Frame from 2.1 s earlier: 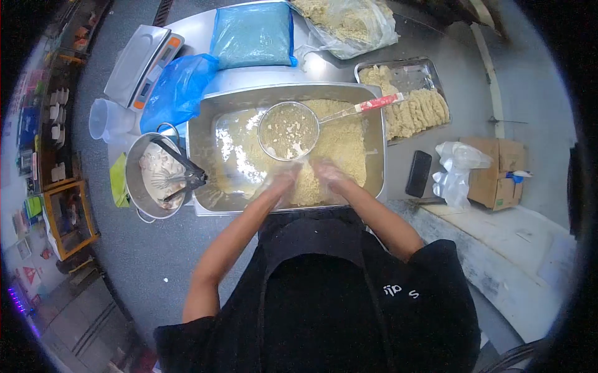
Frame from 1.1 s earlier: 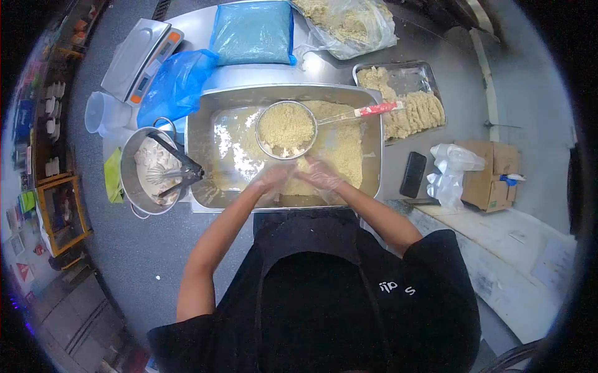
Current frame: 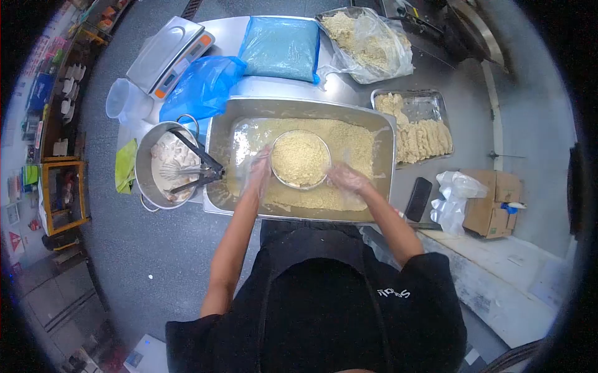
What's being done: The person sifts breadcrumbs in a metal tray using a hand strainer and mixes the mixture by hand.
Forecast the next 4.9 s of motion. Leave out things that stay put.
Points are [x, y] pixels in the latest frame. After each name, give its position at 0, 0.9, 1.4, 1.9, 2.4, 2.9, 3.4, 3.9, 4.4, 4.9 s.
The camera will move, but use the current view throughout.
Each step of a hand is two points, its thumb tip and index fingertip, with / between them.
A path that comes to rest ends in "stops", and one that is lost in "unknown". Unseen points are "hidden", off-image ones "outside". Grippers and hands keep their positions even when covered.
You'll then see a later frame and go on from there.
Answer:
round wire mesh strainer with red handle: [301, 159] [314, 158] [312, 169] [322, 167] [329, 166] [335, 171] [319, 184] [331, 171] [338, 165] [326, 181]
left hand: [268, 147]/[275, 150] [276, 145]/[297, 145] [278, 146]/[299, 149] [285, 147]/[304, 154] [289, 152]/[306, 159] [295, 156]/[306, 168] [300, 155]/[315, 159] [295, 162]/[304, 159] stops
right hand: [327, 167]/[330, 172] [341, 173]/[342, 174] [344, 176]/[345, 177] [349, 181]/[349, 182] [352, 188]/[355, 189] [356, 189]/[354, 190] [352, 192]/[350, 191] [357, 191]/[356, 188] stops

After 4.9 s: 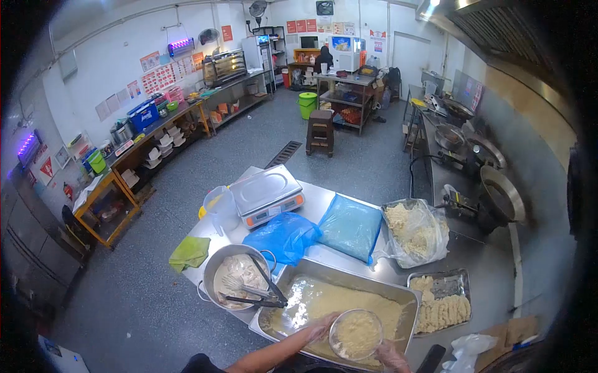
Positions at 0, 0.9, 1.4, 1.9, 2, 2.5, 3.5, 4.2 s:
round wire mesh strainer with red handle: [356, 335] [351, 338] [365, 316] [347, 336] [364, 320] [351, 332] [361, 326] [374, 317]

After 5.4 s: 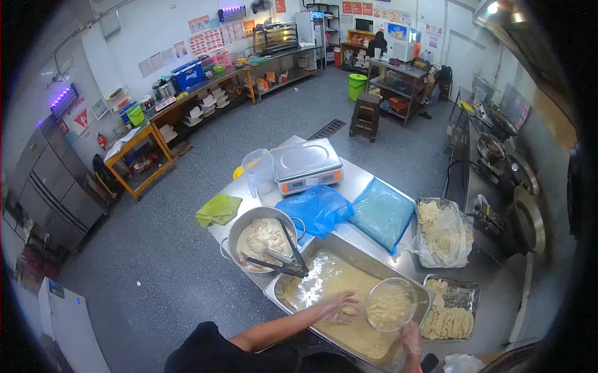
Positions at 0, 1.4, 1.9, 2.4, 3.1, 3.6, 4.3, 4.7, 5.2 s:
round wire mesh strainer with red handle: [391, 305] [228, 332] [275, 283] [286, 292] [321, 316] [357, 294] [362, 286] stops
left hand: [352, 294]/[356, 298] [199, 372]/outside outside outside [227, 324]/[229, 319] [325, 314]/[320, 308] [355, 326]/[342, 328] [350, 291]/[349, 293] [339, 316]/[338, 319]
right hand: [399, 326]/[399, 329] [250, 342]/[259, 346] [285, 298]/[290, 296] [272, 279]/[275, 275] [348, 333]/[352, 329] [378, 301]/[383, 303] [356, 325]/[353, 326] [373, 300]/[370, 298] [346, 322]/[350, 321]

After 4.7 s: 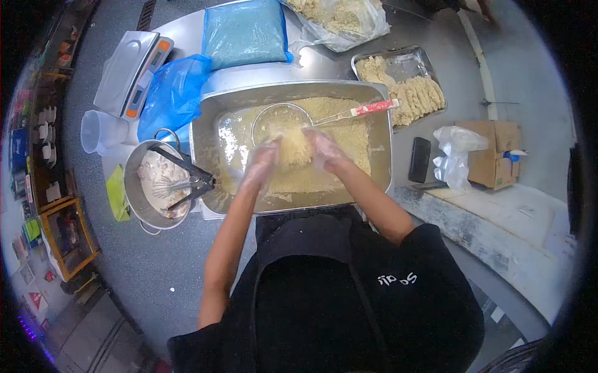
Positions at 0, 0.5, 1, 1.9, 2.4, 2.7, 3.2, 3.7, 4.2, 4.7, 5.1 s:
round wire mesh strainer with red handle: [282, 129] [282, 129] [282, 129] [294, 146] [302, 144] [307, 142] [313, 141] [313, 142] [309, 149] [313, 156] [323, 140]
left hand: [277, 144]/[278, 143] [292, 172]/[295, 173] [277, 151]/[280, 151] [255, 142]/[272, 140] [257, 139]/[285, 137] [261, 139]/[286, 141] [263, 139]/[286, 143] [268, 139]/[287, 142] [268, 141]/[286, 143] [275, 144]/[291, 145] [280, 150]/[296, 153]
right hand: [309, 134]/[304, 131] [305, 169]/[308, 161] [290, 147]/[293, 145] [321, 154]/[326, 160] [331, 153]/[336, 162] [332, 159]/[337, 167] [338, 161]/[342, 168] [339, 160]/[342, 169] [336, 164]/[342, 171] [338, 166]/[339, 172] [346, 157]/[348, 166]

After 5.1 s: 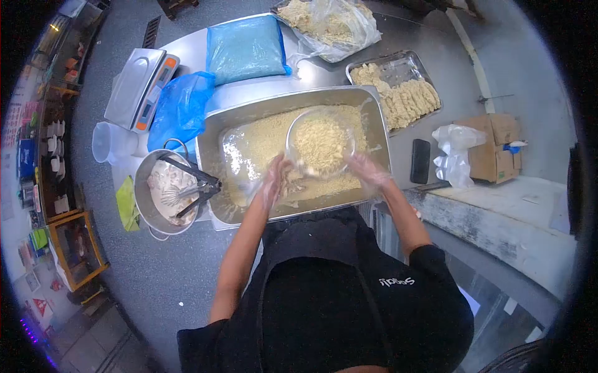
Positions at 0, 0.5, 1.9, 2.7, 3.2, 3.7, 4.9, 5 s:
round wire mesh strainer with red handle: [320, 143] [322, 151] [334, 152] [334, 151] [319, 165] [216, 288] [217, 304] [234, 285]
left hand: [282, 156]/[297, 160] [285, 153]/[300, 156] [283, 153]/[298, 161] [284, 154]/[297, 158] [265, 181]/[260, 170] [240, 304]/[235, 302] [237, 310]/[240, 303] [222, 298]/[224, 291]
right hand: [344, 159]/[348, 169] [345, 167]/[349, 175] [356, 169]/[358, 178] [355, 169]/[354, 174] [356, 168]/[358, 169] [252, 261]/[264, 256] [260, 270]/[267, 265] [284, 249]/[294, 241]

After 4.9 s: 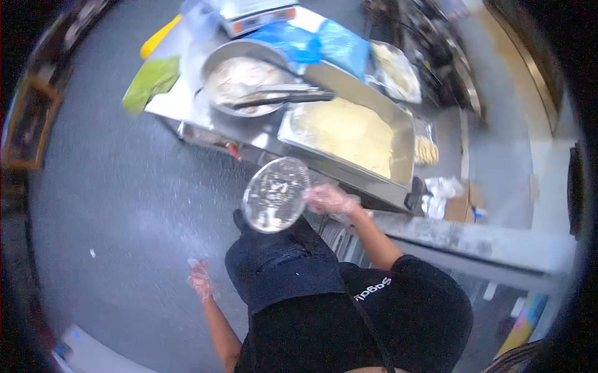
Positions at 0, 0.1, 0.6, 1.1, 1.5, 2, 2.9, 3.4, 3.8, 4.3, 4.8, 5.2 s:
round wire mesh strainer with red handle: [277, 194] [331, 168] [357, 133] [363, 125] [363, 125] [363, 125] [363, 125] [363, 125] [363, 125] [380, 120] [379, 123] [391, 120]
left hand: [197, 268]/[201, 262] [198, 237]/[203, 231] [361, 110]/[355, 105] [364, 113]/[353, 115] [390, 98]/[376, 97] [353, 99]/[348, 98] [355, 106]/[348, 109] [324, 124]/[321, 119] [339, 112]/[338, 110] [359, 94]/[359, 108] [355, 103]/[356, 116] [358, 118]/[357, 126]
right hand: [308, 195]/[307, 199] [348, 179]/[347, 183] [367, 142]/[368, 150] [379, 117]/[382, 122] [383, 106]/[375, 108] [388, 116]/[384, 124] [369, 114]/[367, 116] [353, 112]/[356, 110] [376, 123]/[373, 124] [386, 136]/[382, 147] [391, 136]/[387, 148] [395, 138]/[393, 151]

